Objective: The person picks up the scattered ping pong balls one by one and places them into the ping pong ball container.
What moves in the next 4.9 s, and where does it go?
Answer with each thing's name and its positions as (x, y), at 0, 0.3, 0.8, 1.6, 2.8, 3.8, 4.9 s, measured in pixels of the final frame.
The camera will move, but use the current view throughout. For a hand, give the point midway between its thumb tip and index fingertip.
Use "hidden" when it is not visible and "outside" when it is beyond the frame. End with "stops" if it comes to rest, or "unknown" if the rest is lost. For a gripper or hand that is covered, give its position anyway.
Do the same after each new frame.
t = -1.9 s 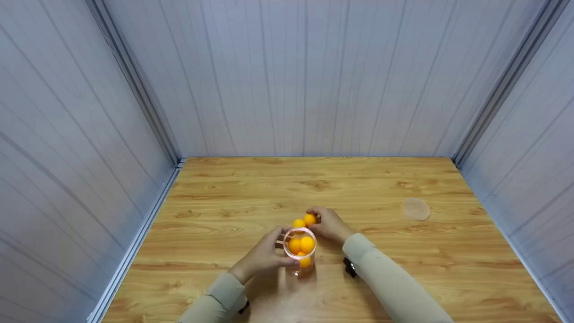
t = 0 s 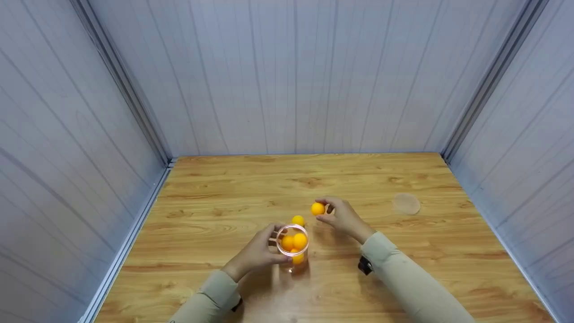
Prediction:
orange ping pong ball: (317, 209) (317, 210) (312, 213) (302, 226) (295, 238) hidden hidden
right hand: (313, 208) (312, 209) (306, 212) (295, 228) (289, 239) (294, 226) (301, 218)

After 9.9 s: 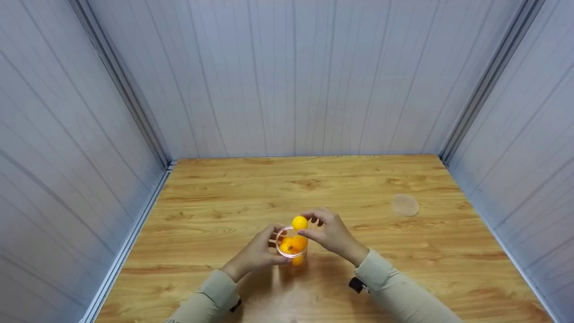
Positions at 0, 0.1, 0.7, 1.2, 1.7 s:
orange ping pong ball: (300, 223) (297, 224) (292, 230) (290, 232) (289, 233)
right hand: (295, 224) (293, 225) (286, 231) stops

